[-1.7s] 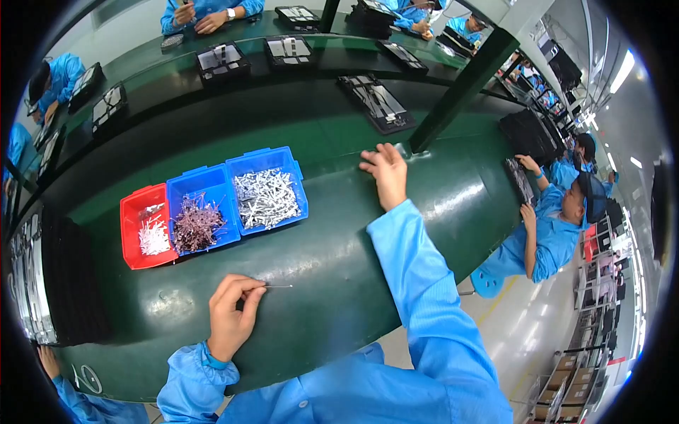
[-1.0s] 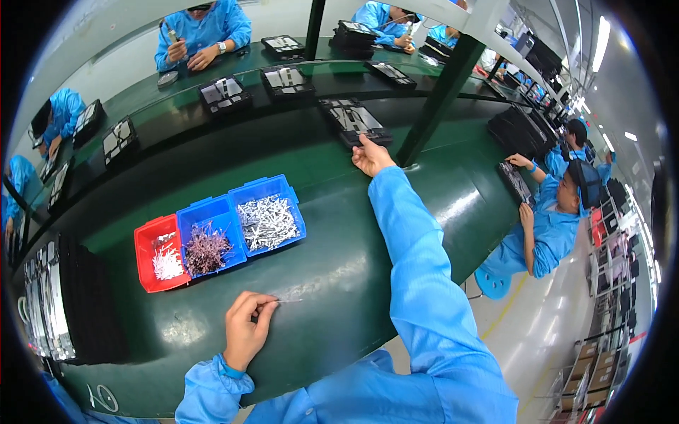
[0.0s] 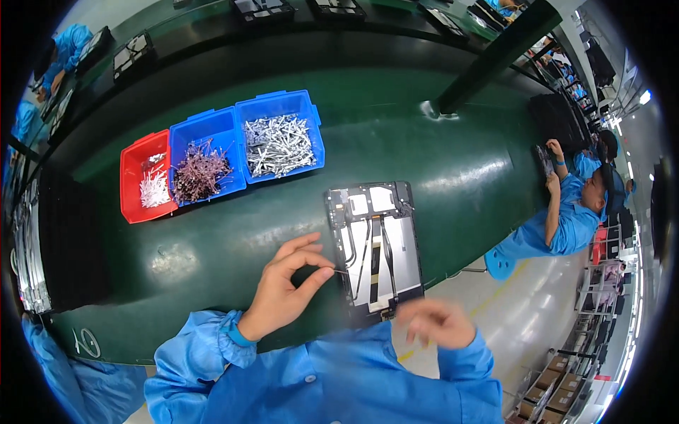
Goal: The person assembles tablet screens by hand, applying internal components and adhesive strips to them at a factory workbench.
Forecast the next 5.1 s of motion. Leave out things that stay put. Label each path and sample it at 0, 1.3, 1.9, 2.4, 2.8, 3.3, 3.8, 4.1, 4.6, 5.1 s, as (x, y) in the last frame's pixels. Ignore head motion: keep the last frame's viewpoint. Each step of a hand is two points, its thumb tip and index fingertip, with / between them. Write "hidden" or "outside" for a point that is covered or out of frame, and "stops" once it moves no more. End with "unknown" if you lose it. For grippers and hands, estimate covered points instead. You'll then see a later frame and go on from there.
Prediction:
thin brown flex strip: (339, 271) (281, 266) (284, 264) (283, 260) (283, 260) (282, 261) (282, 259) (281, 259) hidden hidden
left hand: (328, 272)/(328, 264) (271, 268)/(269, 261) (273, 268)/(271, 251) (271, 262)/(272, 260) (273, 263)/(271, 265) (273, 263)/(271, 266) (273, 263)/(271, 266) (273, 265)/(271, 266) (277, 262)/(272, 262) (287, 259)/(276, 257)
right hand: (413, 320)/(401, 309) (329, 257)/(335, 219) (299, 269)/(297, 262) (299, 265)/(298, 260) (299, 265)/(297, 260) (299, 265)/(299, 262) (299, 266)/(299, 262) (298, 267)/(297, 263) (304, 262)/(308, 260) (298, 177)/(302, 175)

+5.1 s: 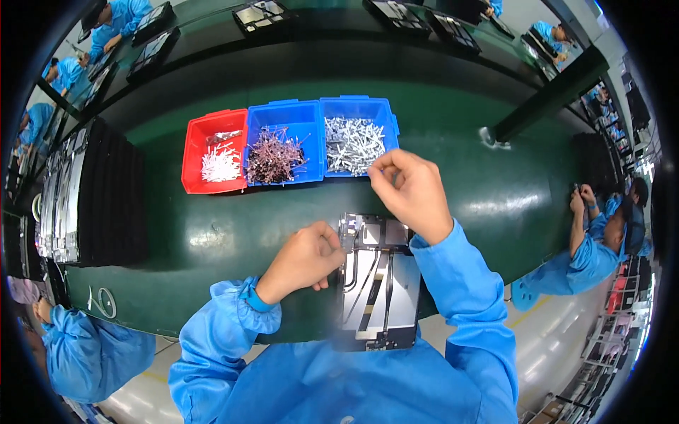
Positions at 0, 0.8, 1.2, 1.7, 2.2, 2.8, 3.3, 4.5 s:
tablet screen assembly: (379, 282) (379, 282) (379, 282) (379, 282) (379, 282) (369, 287) (351, 254) (340, 248)
white button strip: (370, 170) (350, 216) (346, 233) (371, 219) (401, 237) (415, 261) (429, 308) (390, 321)
left hand: (344, 253)/(333, 250) (336, 221)/(335, 217) (338, 233)/(337, 233) (297, 221)/(295, 217) (307, 286)/(298, 252) (361, 288)/(358, 284) (346, 279)/(342, 241) (352, 278)/(330, 236)
right hand: (371, 178)/(374, 176) (368, 216)/(368, 213) (360, 235)/(360, 231) (377, 222)/(377, 217) (405, 231)/(407, 230) (417, 263)/(420, 260) (438, 306)/(438, 297) (393, 322)/(400, 317)

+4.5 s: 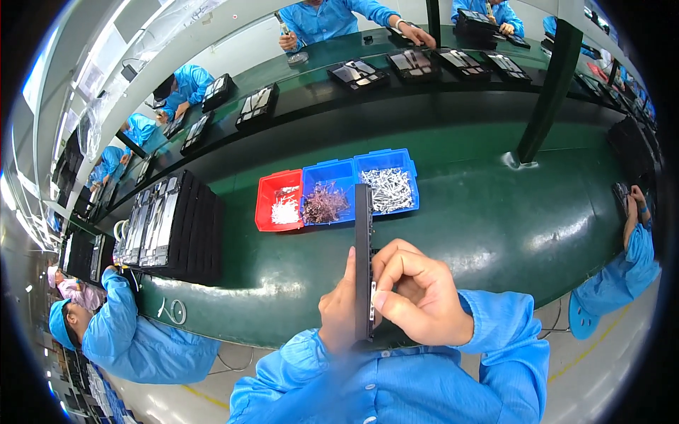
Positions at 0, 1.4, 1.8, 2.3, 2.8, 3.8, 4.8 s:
tablet screen assembly: (364, 265) (365, 260) (373, 263) (375, 262) (375, 262) (377, 266) (543, 216)
white button strip: (372, 301) (375, 295) (383, 299) (390, 297) (391, 298) hidden hidden
left hand: (377, 292)/(354, 255) (375, 287)/(354, 250) (384, 291)/(373, 281) (385, 288)/(358, 248) (383, 283)/(359, 248) (353, 280)/(359, 270) (382, 275)/(385, 267)
right hand: (375, 302)/(380, 298) (379, 284)/(380, 273) (385, 286)/(384, 275) (390, 309)/(393, 264) (391, 286)/(389, 253) (440, 270)/(434, 248) (547, 229)/(568, 213)

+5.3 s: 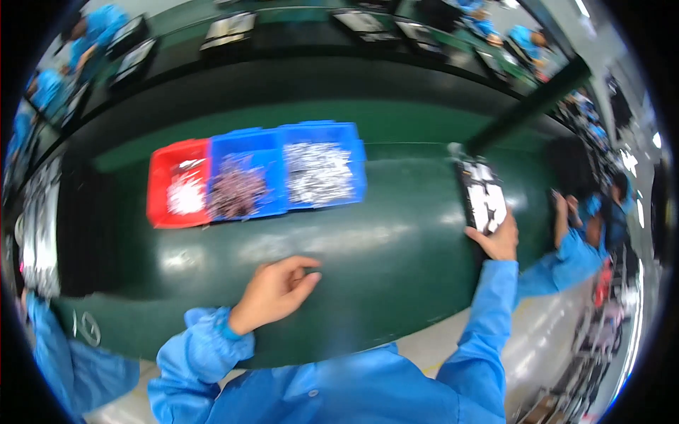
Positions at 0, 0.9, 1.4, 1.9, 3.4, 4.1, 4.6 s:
tablet screen assembly: (483, 197) (486, 211) stops
thin brown flex strip: hidden hidden (191, 225) (303, 256) (299, 258) (299, 264) (303, 259)
left hand: (314, 278)/(316, 268) (210, 221)/(198, 209) (196, 220)/(191, 224) (287, 258)/(294, 268) (288, 258)/(297, 274) (295, 265)/(302, 283) (292, 265)/(301, 252)
right hand: (469, 232)/(504, 200) (436, 146)/(431, 170) (434, 147)/(427, 168) (321, 257)/(320, 243) (307, 267)/(297, 255) (306, 266)/(304, 262) (311, 266)/(303, 263)

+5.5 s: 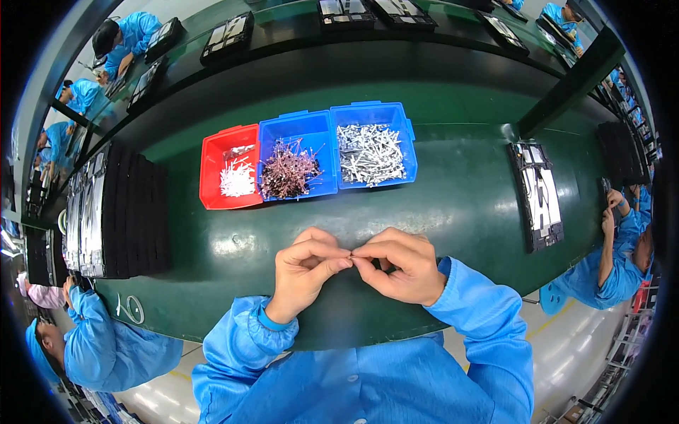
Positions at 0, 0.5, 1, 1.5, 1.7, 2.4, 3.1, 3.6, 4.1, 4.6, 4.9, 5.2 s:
thin brown flex strip: (351, 257) (355, 260) (355, 253) (354, 252) (351, 253) (353, 250) (353, 259) (353, 253) (341, 241) (363, 235) (358, 236) (356, 236)
left hand: (346, 263)/(345, 255) (348, 265)/(348, 255) (348, 262)/(349, 248) (345, 257)/(348, 250) (344, 257)/(346, 251) (347, 253)/(351, 239) (346, 262)/(349, 255) (336, 253)/(340, 247) (323, 242)/(323, 239) (347, 235)/(346, 234) (342, 235)/(342, 234) (339, 234)/(338, 233)
right hand: (359, 258)/(358, 251) (360, 262)/(361, 261) (363, 257)/(363, 252) (362, 259)/(363, 254) (360, 262)/(361, 254) (360, 255)/(363, 249) (357, 264)/(362, 259) (362, 259)/(366, 255) (406, 211)/(413, 211) (439, 142)/(433, 158) (452, 134)/(443, 146) (444, 136)/(439, 153)

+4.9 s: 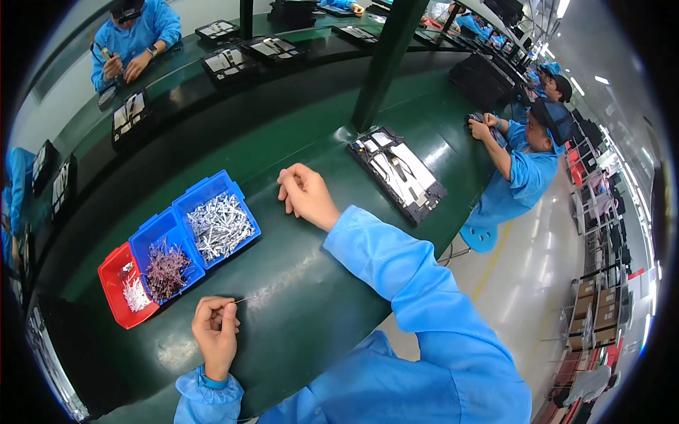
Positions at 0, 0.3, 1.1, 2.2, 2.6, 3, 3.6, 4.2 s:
right hand: (284, 170)/(281, 184) (276, 177)/(280, 193) (275, 189)/(275, 186) stops

